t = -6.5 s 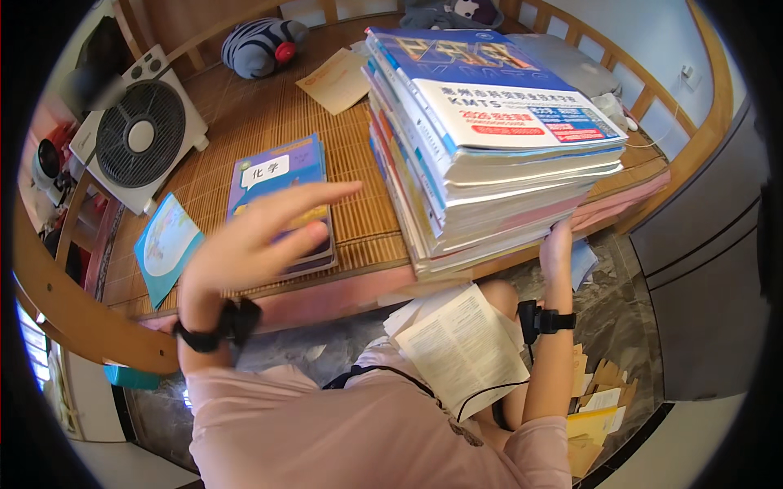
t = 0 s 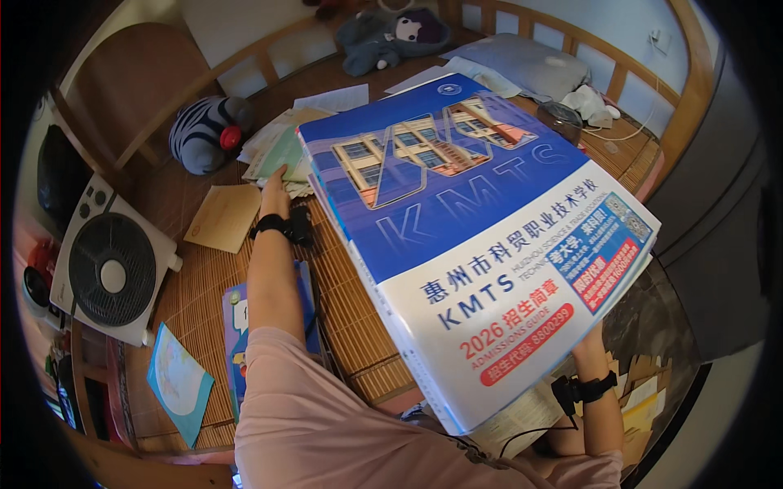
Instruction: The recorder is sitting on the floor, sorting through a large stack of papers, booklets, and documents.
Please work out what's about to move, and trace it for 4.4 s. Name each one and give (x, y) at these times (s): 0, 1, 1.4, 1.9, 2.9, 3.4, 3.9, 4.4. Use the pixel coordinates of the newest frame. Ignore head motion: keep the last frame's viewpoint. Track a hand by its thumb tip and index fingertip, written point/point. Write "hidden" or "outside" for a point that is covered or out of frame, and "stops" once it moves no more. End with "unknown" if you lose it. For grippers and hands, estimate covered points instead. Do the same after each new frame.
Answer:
green and white biology booklet: (284, 159) (278, 218) (284, 212) (294, 193) (180, 267) (270, 361) (297, 378) (309, 377)
bundle of papers and brown envelopes: (279, 137) (260, 185) (262, 181) (272, 176) (211, 281) (276, 312) (271, 350) (266, 330)
white sheet of dense text: hidden hidden hidden hidden hidden (321, 276) (315, 305) (306, 274)
left hand: (278, 186)/(281, 169) (233, 228)/(242, 232) (244, 229)/(252, 232) (269, 219)/(276, 214) (171, 310)/(176, 297) (254, 431)/(250, 413) (278, 450)/(251, 426) (145, 387)/(164, 367)
right hand: (589, 283)/(569, 272) (553, 355)/(546, 369) (432, 445)/(423, 435) (446, 441)/(436, 432) (501, 431)/(489, 426) (398, 431)/(381, 417) (350, 385)/(340, 365) (362, 375)/(352, 353)

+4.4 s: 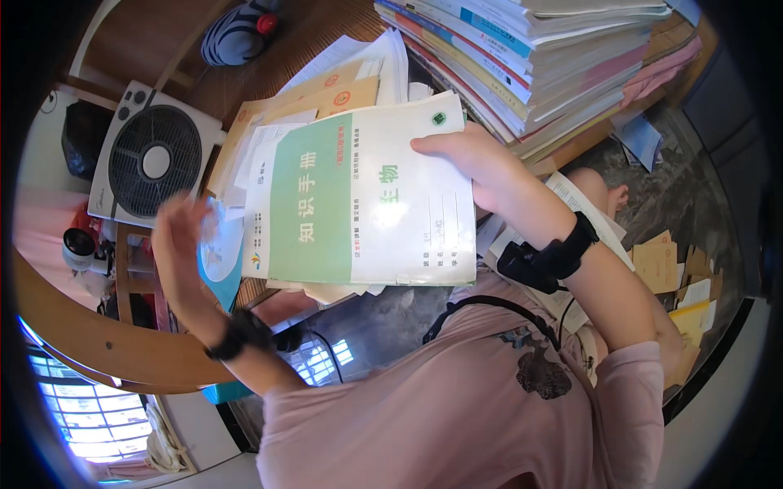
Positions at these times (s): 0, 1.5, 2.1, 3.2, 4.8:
green and white biology booklet: (360, 198) (322, 208) hidden (599, 325) (599, 325)
bundle of papers and brown envelopes: (312, 108) (237, 95) hidden (639, 278) (658, 269)
white sheet of dense text: (355, 57) (208, 23) hidden (654, 227) (654, 227)
left hand: (172, 213)/(198, 195) (191, 196)/(185, 177) (196, 249)/(161, 197) (561, 231)/(571, 203) (630, 228)/(640, 219)
right hand: (417, 145)/(405, 136) (329, 110)/(341, 62) (671, 252)/(648, 212) (654, 364)/(673, 355) (672, 480)/(690, 460)

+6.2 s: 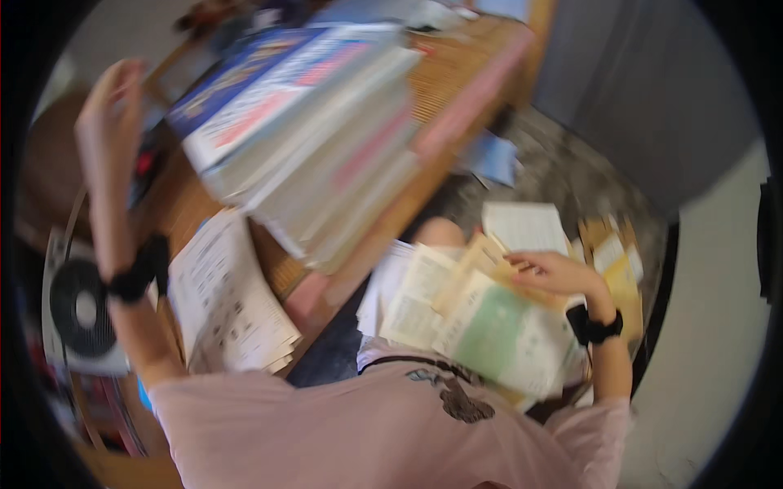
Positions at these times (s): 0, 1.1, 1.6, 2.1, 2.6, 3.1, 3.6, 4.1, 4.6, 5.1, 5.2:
green and white biology booklet: (504, 336) (503, 347) (506, 352) (525, 354) (536, 365) (607, 480) (578, 443) (582, 439) (590, 437) stops
bundle of papers and brown envelopes: (480, 271) (518, 325) stops
left hand: (150, 69)/(153, 61) (507, 293)/(516, 279) (508, 318)/(503, 311) (517, 298)/(523, 284) (506, 328)/(515, 309) (537, 330)/(548, 325) (526, 333)/(534, 333) (524, 316)/(532, 316) (528, 331)/(536, 333) (516, 324)/(521, 325) (513, 323)/(518, 325)
right hand: (520, 276)/(513, 257) (549, 353)/(553, 346) (524, 390)/(531, 373) (552, 399)/(555, 389) (556, 391)/(570, 387) outside (556, 456)/(562, 461) (563, 436)/(565, 464) (574, 418)/(586, 437) (578, 388)/(586, 391) (579, 388)/(586, 391)

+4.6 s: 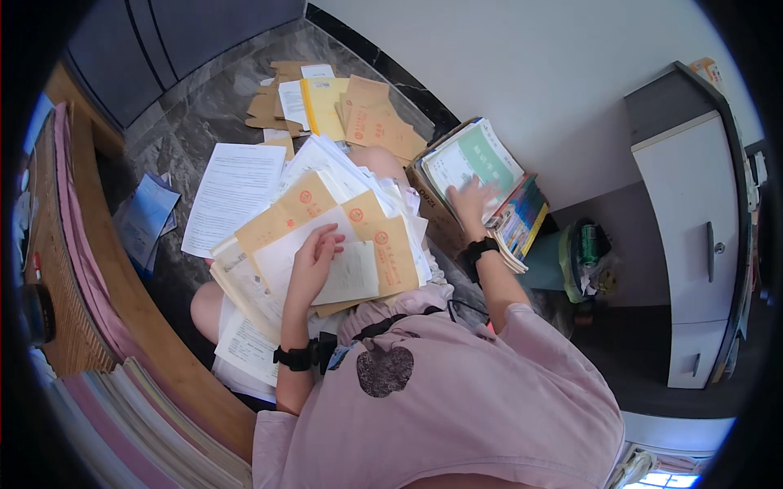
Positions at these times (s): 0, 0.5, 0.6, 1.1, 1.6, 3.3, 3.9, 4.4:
bundle of papers and brown envelopes: (323, 244) (323, 244) (323, 244) (316, 247) (311, 245) (338, 230) stops
worksheet with printed pictures: hidden hidden hidden hidden hidden (397, 111) (475, 178) (470, 174)
handwritten lined sheet: hidden hidden hidden hidden hidden (274, 239) (275, 273) (269, 279)
left hand: (330, 240)/(335, 228) (320, 248)/(323, 239) (318, 251)/(322, 243) (291, 261)/(278, 246) (316, 275)/(303, 259) (316, 237)/(297, 222) (257, 262)/(224, 234) (231, 256)/(221, 253)
right hand: (446, 183)/(473, 171) (414, 175)/(420, 166) (414, 175)/(420, 167) (379, 195)/(389, 179) (380, 205)/(381, 192) (422, 152)/(418, 139) (477, 209)/(493, 200) (451, 204)/(475, 189)

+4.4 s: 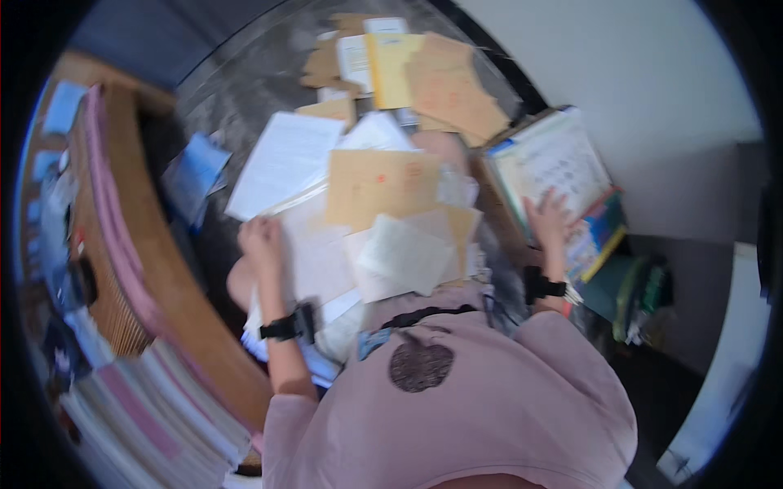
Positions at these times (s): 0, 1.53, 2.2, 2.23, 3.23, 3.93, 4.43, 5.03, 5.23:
worksheet with printed pictures: (553, 171) (535, 193) hidden hidden hidden hidden hidden hidden hidden
handwritten lined sheet: (312, 251) (577, 169) (570, 181) (566, 179) (563, 180) (563, 180) hidden hidden hidden
printed exam sheet: hidden (317, 250) (323, 243) (320, 246) (263, 246) (386, 191) (560, 144) (557, 175) (557, 170)
left hand: (275, 225)/(265, 221) (296, 237)/(306, 220) (299, 224)/(284, 206) (297, 223)/(283, 206) (221, 268)/(225, 277) (324, 238)/(345, 256) (313, 245)/(307, 226) (289, 248)/(279, 233) (288, 248)/(277, 249)
right hand: (524, 201)/(555, 189) (583, 225)/(588, 222) (562, 225)/(568, 229) (558, 224)/(564, 229) (449, 199)/(447, 183) (424, 226)/(377, 233) (563, 169)/(610, 175) (519, 209)/(542, 186) (520, 209)/(545, 181)

